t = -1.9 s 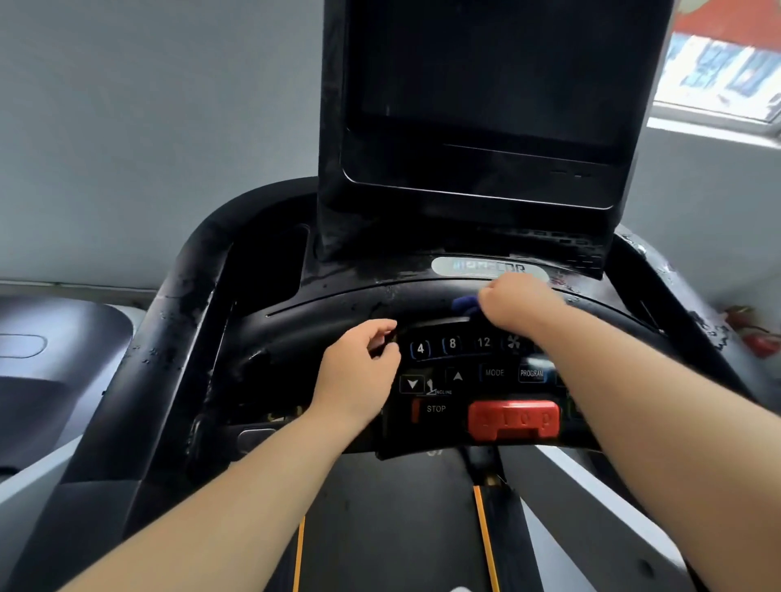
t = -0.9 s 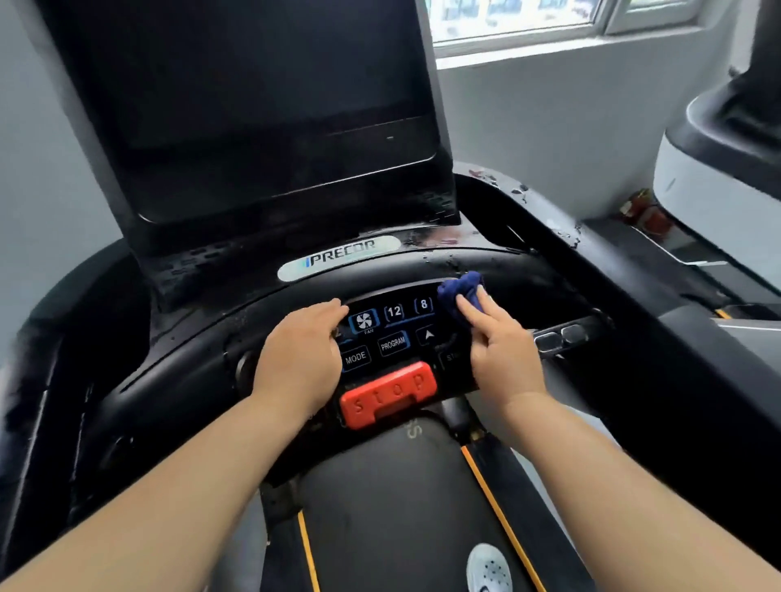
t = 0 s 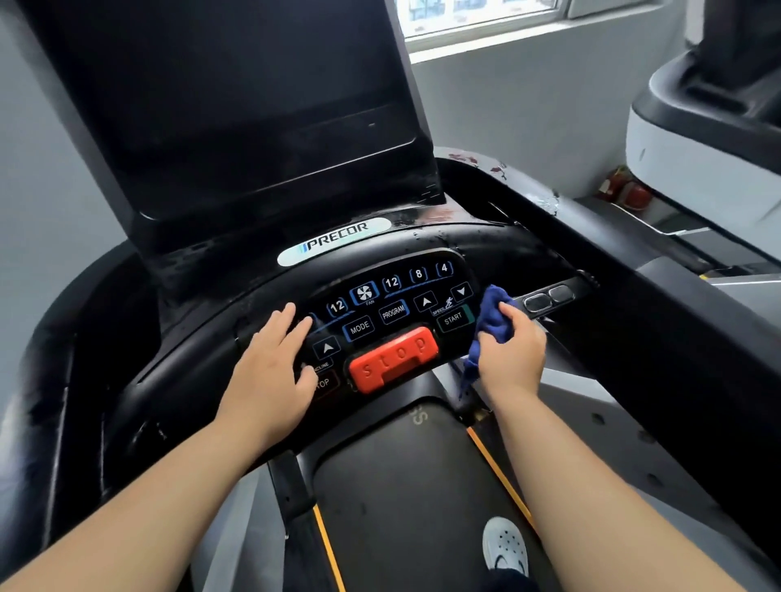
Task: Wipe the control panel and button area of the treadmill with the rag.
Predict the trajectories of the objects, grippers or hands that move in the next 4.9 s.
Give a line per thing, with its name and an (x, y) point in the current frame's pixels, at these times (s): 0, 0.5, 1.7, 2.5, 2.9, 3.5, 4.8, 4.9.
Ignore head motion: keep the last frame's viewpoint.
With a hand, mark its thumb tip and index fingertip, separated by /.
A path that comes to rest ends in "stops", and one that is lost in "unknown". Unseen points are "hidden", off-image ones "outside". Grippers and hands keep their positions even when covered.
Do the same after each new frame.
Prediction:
blue rag: (491, 322) (417, 314) (270, 406) (416, 394) (416, 359) (413, 248) (283, 327) (258, 361)
left hand: (307, 360)/(305, 308) (275, 375)/(252, 323) (217, 401)/(227, 370) (241, 403)/(250, 356) (303, 338)/(289, 289) (295, 331)/(273, 303) (279, 314)/(279, 312) (253, 347)/(254, 333)
right hand: (491, 332)/(505, 302) (419, 336)/(419, 300) (303, 435)/(273, 408) (429, 401)/(431, 389) (433, 372)/(422, 345) (342, 256)/(349, 271) (385, 277)/(385, 249) (381, 274)/(387, 246)

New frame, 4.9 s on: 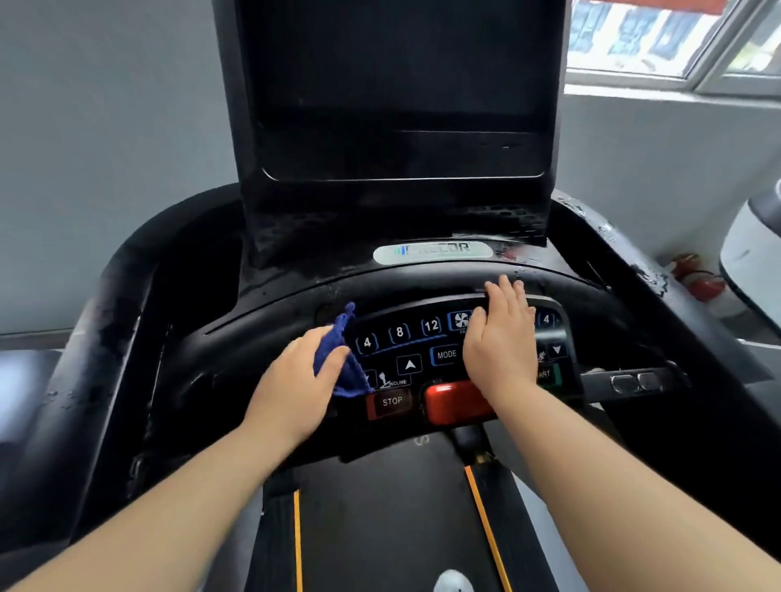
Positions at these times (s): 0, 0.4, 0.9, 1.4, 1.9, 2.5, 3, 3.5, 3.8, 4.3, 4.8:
blue rag: (339, 356) (333, 365) (337, 392) (337, 433) (399, 454) (425, 442) (513, 430) (636, 395) (661, 343) (554, 300) (557, 314)
left hand: (341, 341)/(340, 324) (349, 389)/(315, 357) (349, 415)/(325, 383) (350, 466)/(329, 439) (398, 463)/(399, 454) (425, 441)/(414, 431) (500, 424)/(504, 414) (639, 405)/(644, 392) (654, 360)/(652, 320) (534, 344)/(547, 278) (532, 342)/(547, 277)
right hand: (483, 305)/(493, 278) (401, 335)/(400, 295) (398, 342)/(399, 298) (427, 350)/(417, 307) (539, 363)/(521, 321) (572, 371)/(554, 331) (615, 388)/(589, 351) (657, 385)/(652, 408) (645, 361)/(645, 349) (560, 303)/(544, 323) (558, 322)/(552, 330)

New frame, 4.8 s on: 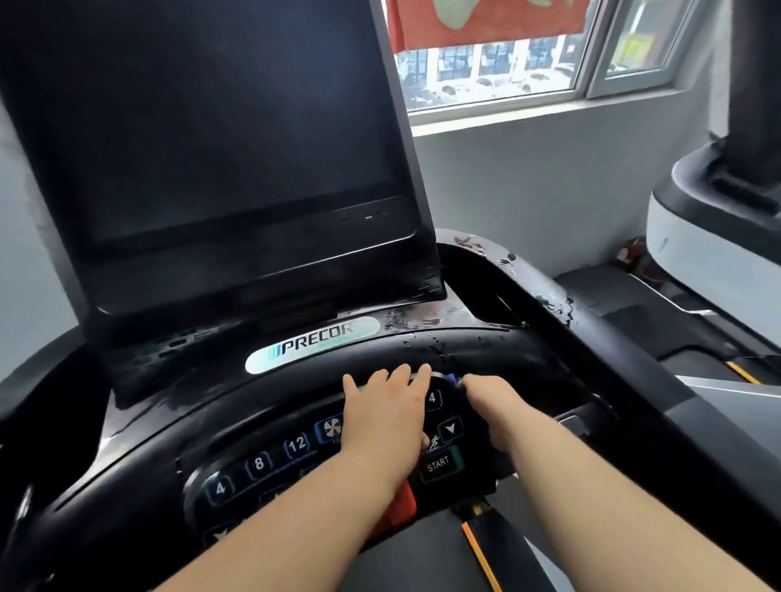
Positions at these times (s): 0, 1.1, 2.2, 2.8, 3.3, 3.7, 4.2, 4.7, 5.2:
blue rag: (453, 381) (458, 375) (465, 395) (480, 427) (568, 415) (550, 425) (549, 417) (547, 416) (554, 414)
left hand: (422, 427)/(424, 350) (422, 427)/(426, 352) (427, 427)/(429, 352) (432, 429)/(430, 353) (477, 503)/(491, 411) (465, 501)/(486, 413) (468, 495)/(486, 411) (464, 488)/(488, 413) (463, 479)/(487, 409)
right hand: (456, 389)/(451, 400) (457, 386)/(448, 390) (479, 412)/(478, 415) (504, 459)/(474, 436) (589, 448)/(567, 409) (585, 454)/(553, 420) (570, 415)/(550, 401) (572, 414)/(545, 412) (580, 421)/(548, 420)

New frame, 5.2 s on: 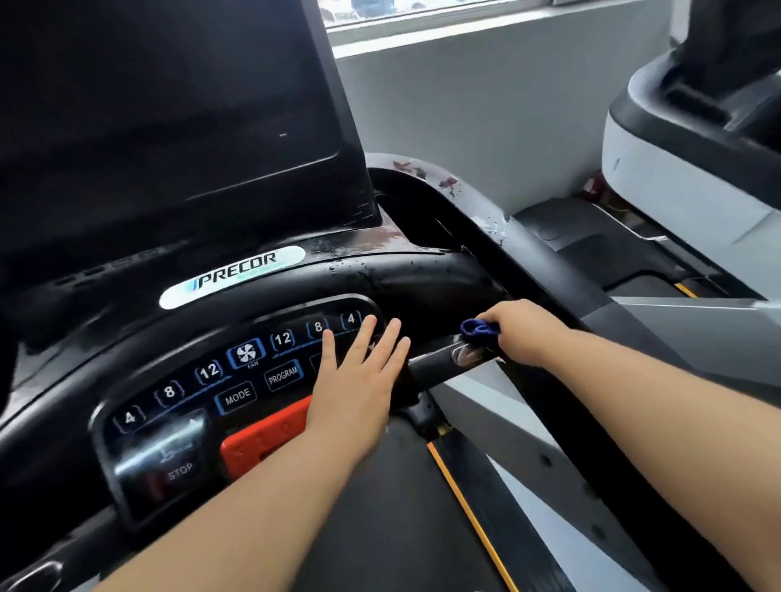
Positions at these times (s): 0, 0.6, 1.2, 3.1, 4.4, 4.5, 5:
blue rag: (480, 330) (516, 317) (502, 329) (509, 354) (492, 392) (507, 379) (463, 320)
left hand: (387, 394)/(407, 327) (415, 389)/(423, 354) (389, 425)/(402, 404) (395, 412)/(405, 391) (476, 351)/(475, 356) (509, 333)/(517, 353) (416, 397)/(410, 366)
right hand: (503, 334)/(476, 335) (542, 326)/(529, 306) (517, 351)/(508, 322) (519, 353)/(508, 342) (529, 373)/(494, 363) (508, 364)/(503, 349) (482, 317)/(471, 317)

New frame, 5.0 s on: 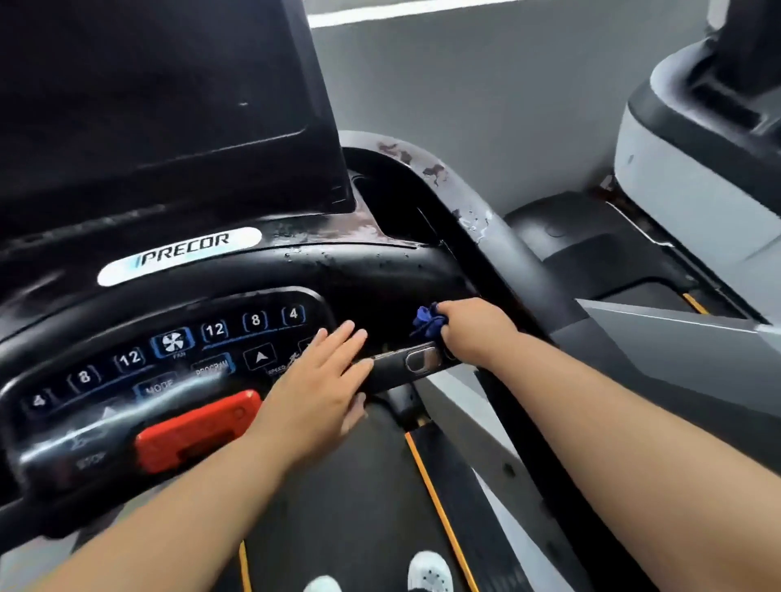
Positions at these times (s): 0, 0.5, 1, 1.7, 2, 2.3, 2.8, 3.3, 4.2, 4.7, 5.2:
blue rag: (427, 322) (386, 339) (366, 370) outside outside outside outside outside outside (14, 561) (22, 556)
left hand: (359, 402)/(359, 367) (342, 410)/(312, 339) (313, 445)/(310, 375) outside outside outside/(15, 479) outside (25, 558)/(32, 527) outside outside outside/(15, 501)
right hand: (446, 321)/(437, 320) (404, 333)/(397, 337) (395, 391)/(365, 356) (29, 473)/outside outside (5, 462)/outside outside outside outside/(21, 451) outside/(21, 449) outside/(6, 453)

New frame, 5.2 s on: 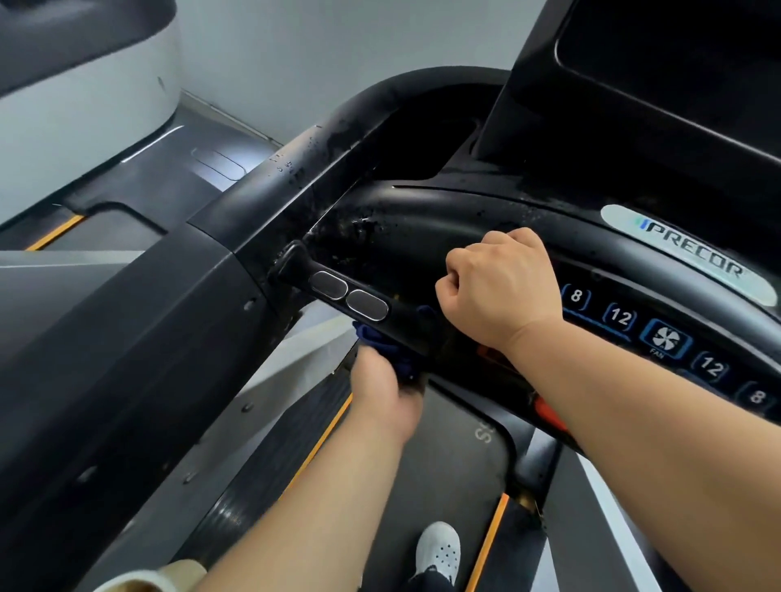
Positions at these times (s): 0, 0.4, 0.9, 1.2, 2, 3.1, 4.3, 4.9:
blue rag: (386, 347) (383, 341) (386, 353) (414, 269) (575, 206) (618, 197) outside outside
left hand: (385, 325)/(410, 309) (373, 318)/(396, 308) (383, 326)/(406, 325) (425, 289)/(406, 246) (480, 222)/(500, 165) (589, 162)/(598, 153) outside outside
right hand: (453, 271)/(469, 290) (451, 271)/(469, 289) (446, 272)/(465, 291) (442, 215)/(437, 258) (590, 229)/(569, 207) (703, 181)/(698, 150) outside outside

